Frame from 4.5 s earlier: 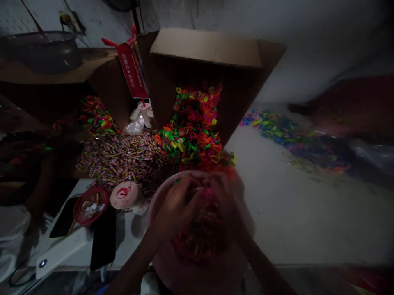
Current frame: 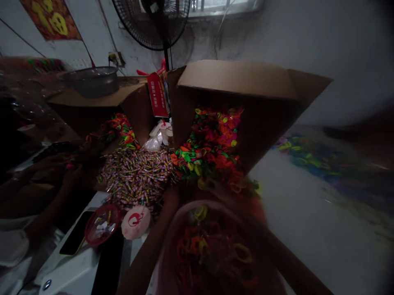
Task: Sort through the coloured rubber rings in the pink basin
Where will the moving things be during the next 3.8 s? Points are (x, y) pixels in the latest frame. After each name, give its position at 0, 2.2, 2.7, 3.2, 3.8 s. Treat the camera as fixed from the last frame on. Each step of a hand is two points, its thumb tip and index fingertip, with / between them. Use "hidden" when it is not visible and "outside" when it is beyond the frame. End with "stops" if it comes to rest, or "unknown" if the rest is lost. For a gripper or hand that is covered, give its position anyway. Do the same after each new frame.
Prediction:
yellow plastic ring: hidden (232, 226) (227, 224) (226, 228) (223, 228)
left hand: (182, 193)/(179, 191) (221, 223)/(225, 221) (220, 229)/(223, 223) (223, 239)/(224, 230) (217, 228)/(218, 234)
right hand: (203, 182)/(204, 185) (227, 219)/(223, 221) (223, 222)/(220, 222) (223, 229)/(219, 228) (220, 227)/(214, 225)

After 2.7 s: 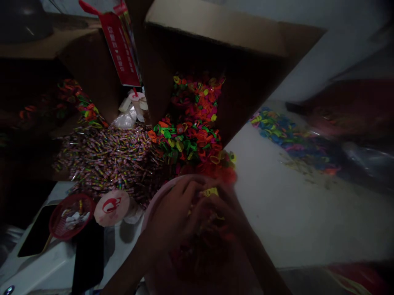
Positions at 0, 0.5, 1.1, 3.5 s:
left hand: (204, 200)/(207, 194) (207, 208)/(208, 200) (200, 199)/(202, 204) (227, 211)/(226, 201)
right hand: (207, 193)/(204, 193) (207, 199)/(203, 198) (204, 198)/(198, 196) (240, 207)/(225, 204)

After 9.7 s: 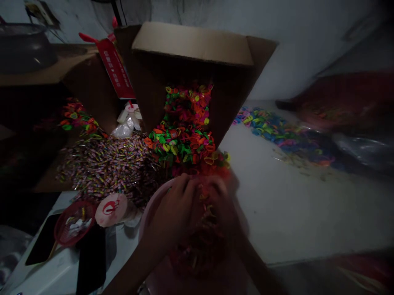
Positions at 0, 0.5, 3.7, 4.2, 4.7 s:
orange plastic ring: hidden hidden (219, 202) (220, 207) (219, 213)
left hand: (195, 196)/(202, 189) (198, 197)/(203, 185) (205, 200)/(205, 199) (206, 210)/(209, 211) (201, 227)/(214, 213)
right hand: (208, 185)/(204, 182) (208, 188)/(203, 185) (215, 202)/(208, 198) (214, 209)/(208, 204) (209, 217)/(205, 205)

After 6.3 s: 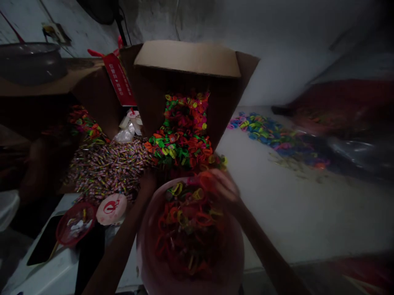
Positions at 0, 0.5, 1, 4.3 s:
small wrapped candy stick: hidden (189, 178) (192, 189) hidden
left hand: (154, 175)/(156, 174) (184, 183)/(177, 184) (194, 192)/(197, 193) (202, 195)/(202, 196)

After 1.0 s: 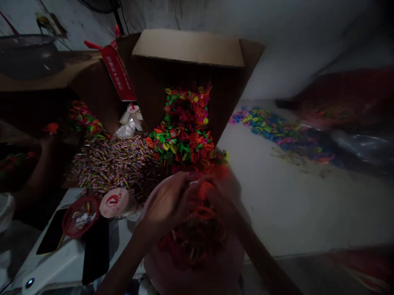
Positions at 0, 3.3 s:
left hand: (195, 186)/(198, 187) (203, 189)/(204, 190)

